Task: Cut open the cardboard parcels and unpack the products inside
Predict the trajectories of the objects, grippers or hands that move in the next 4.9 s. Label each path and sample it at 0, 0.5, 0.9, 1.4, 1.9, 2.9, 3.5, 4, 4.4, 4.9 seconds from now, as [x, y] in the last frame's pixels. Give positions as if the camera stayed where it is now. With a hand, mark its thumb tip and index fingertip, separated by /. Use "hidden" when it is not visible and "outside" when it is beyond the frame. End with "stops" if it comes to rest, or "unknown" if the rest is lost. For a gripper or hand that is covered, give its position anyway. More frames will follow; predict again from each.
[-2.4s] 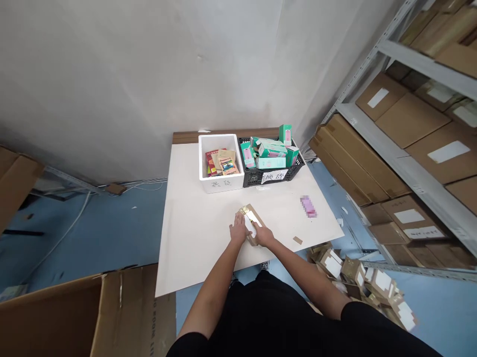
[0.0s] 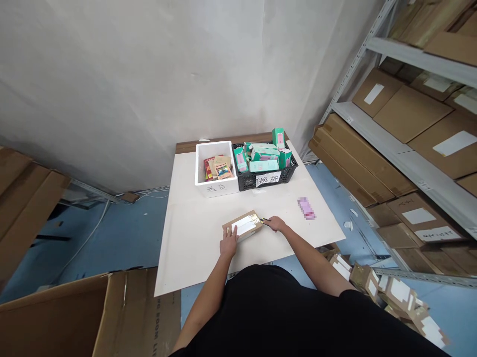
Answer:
small cardboard parcel with white label: [243, 226] [241, 226] [245, 226] [243, 230] [244, 229] [253, 228] [234, 227] [222, 230] stops
black and yellow utility knife: [268, 222] [260, 219] [265, 212] [269, 226] [268, 230] [270, 225] [250, 233] [237, 239] [232, 229] [222, 221]
left hand: [236, 235]/[236, 225] [236, 239]/[231, 231] [239, 236]/[245, 221] [248, 241]/[245, 226] [251, 237]/[243, 224] [253, 241]/[251, 225] [225, 236]/[227, 236] unknown
right hand: [262, 222]/[271, 228] [251, 222]/[259, 221] [256, 218]/[264, 216] [266, 219]/[268, 228] [266, 226]/[268, 235] [263, 223]/[269, 226] [247, 226]/[250, 231] [232, 233]/[236, 236] [228, 229]/[230, 226] [222, 229]/[222, 219]

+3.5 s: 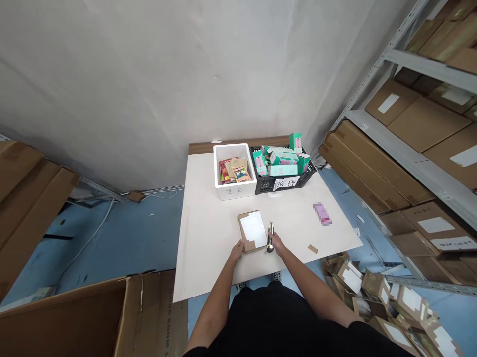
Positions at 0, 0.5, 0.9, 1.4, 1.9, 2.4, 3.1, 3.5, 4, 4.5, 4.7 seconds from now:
small cardboard parcel with white label: [253, 230] [244, 233] [245, 235] [244, 235] [248, 232] stops
black and yellow utility knife: [270, 237] [260, 243] [254, 233] [243, 224] [258, 247] [270, 235] [279, 234] [276, 231] [265, 233] [279, 235] [278, 234]
right hand: [267, 230]/[269, 235] [256, 237]/[258, 239] [250, 232]/[251, 230] [243, 232]/[242, 222] [260, 256]/[255, 244] [263, 241]/[273, 230] [275, 227]/[276, 232] [270, 226]/[273, 227] [261, 238]/[263, 236] [273, 226]/[276, 235] [271, 226]/[275, 236]

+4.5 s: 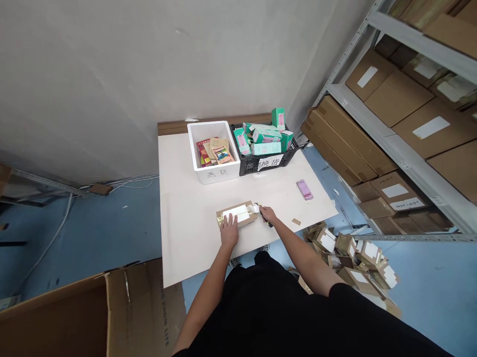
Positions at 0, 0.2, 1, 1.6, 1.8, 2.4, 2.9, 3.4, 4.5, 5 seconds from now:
black and yellow utility knife: [265, 213] [264, 213] [264, 218] [258, 224] [256, 209] [258, 217] [263, 216] [262, 220] [278, 210] [278, 210]
left hand: [236, 226]/[236, 216] [237, 226]/[236, 216] [236, 226]/[236, 217] [228, 217]/[228, 209] [227, 225]/[227, 218] [234, 226]/[239, 211] [237, 227]/[233, 215] [236, 226]/[233, 215] [231, 219]/[229, 206] [236, 223]/[224, 221]
right hand: [258, 205]/[262, 214] [257, 206]/[261, 214] [257, 213]/[263, 220] [252, 216]/[257, 220] [246, 206]/[251, 208] [249, 220]/[256, 217] [258, 207]/[260, 217] [256, 211]/[260, 222] [281, 209]/[283, 209] [241, 218]/[249, 207]

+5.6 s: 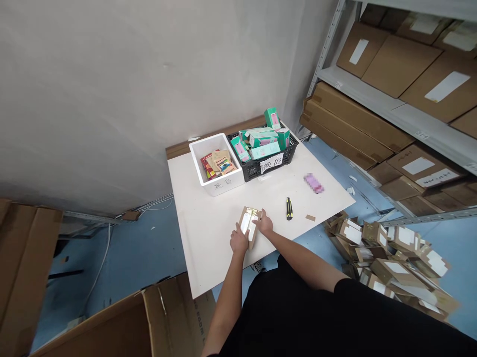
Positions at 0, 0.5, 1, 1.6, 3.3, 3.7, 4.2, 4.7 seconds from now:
small cardboard parcel with white label: [249, 226] [251, 225] [251, 226] [253, 226] [248, 222] [250, 224] [251, 222] [233, 221]
green and white product box: hidden hidden [248, 227] [248, 227] [245, 222] [244, 217] [243, 220] [231, 218]
left hand: [246, 229]/[236, 225] [247, 227]/[240, 220] [240, 231]/[240, 224] [248, 238]/[251, 235] [250, 240]/[253, 240] [249, 243]/[252, 244] [251, 240]/[254, 237] [237, 240]/[239, 240]
right hand: [253, 221]/[262, 209] [255, 224]/[261, 213] [251, 226]/[261, 212] [262, 224]/[257, 217] [253, 220]/[246, 207] [251, 211]/[247, 211] [245, 223]/[244, 213] [237, 219]/[233, 211]

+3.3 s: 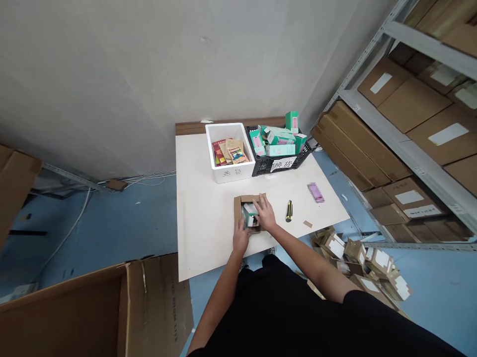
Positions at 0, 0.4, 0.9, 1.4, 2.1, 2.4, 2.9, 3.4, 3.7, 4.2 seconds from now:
small cardboard parcel with white label: [250, 215] [251, 217] [252, 215] [235, 211] [222, 215] stops
green and white product box: [250, 213] [249, 209] [247, 211] [241, 206] [260, 204] [261, 202] [263, 201] [264, 201] stops
white bottle with silver cap: hidden hidden hidden hidden hidden hidden [262, 199] [264, 199] [283, 180] [287, 185]
left hand: [249, 233]/[251, 234] [247, 235]/[249, 237] [249, 233]/[253, 231] [236, 230]/[237, 231] [224, 232]/[225, 223] [256, 208]/[255, 199] [257, 203]/[256, 193] unknown
right hand: [257, 213]/[253, 199] [256, 205]/[252, 204] [247, 215]/[248, 205] [245, 209]/[243, 200] [262, 202]/[263, 193] [268, 203]/[266, 195] [266, 201]/[263, 195] [264, 203]/[266, 197] [282, 179]/[285, 174] [285, 176]/[290, 173]

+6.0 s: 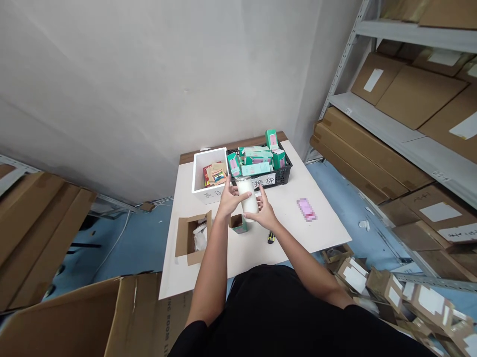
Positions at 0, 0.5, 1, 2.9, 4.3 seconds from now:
green and white product box: [238, 224] [238, 224] [238, 224] [237, 226] [243, 197]
white bottle with silver cap: [247, 195] [244, 196] [238, 197] [236, 226] hidden
left hand: [249, 194]/[228, 173] [245, 191]/[227, 174] [237, 194]/[219, 176] unknown
right hand: [245, 214]/[260, 185] [241, 212]/[254, 182] [238, 218]/[253, 185] [243, 221]/[243, 225] [244, 201]/[245, 190]

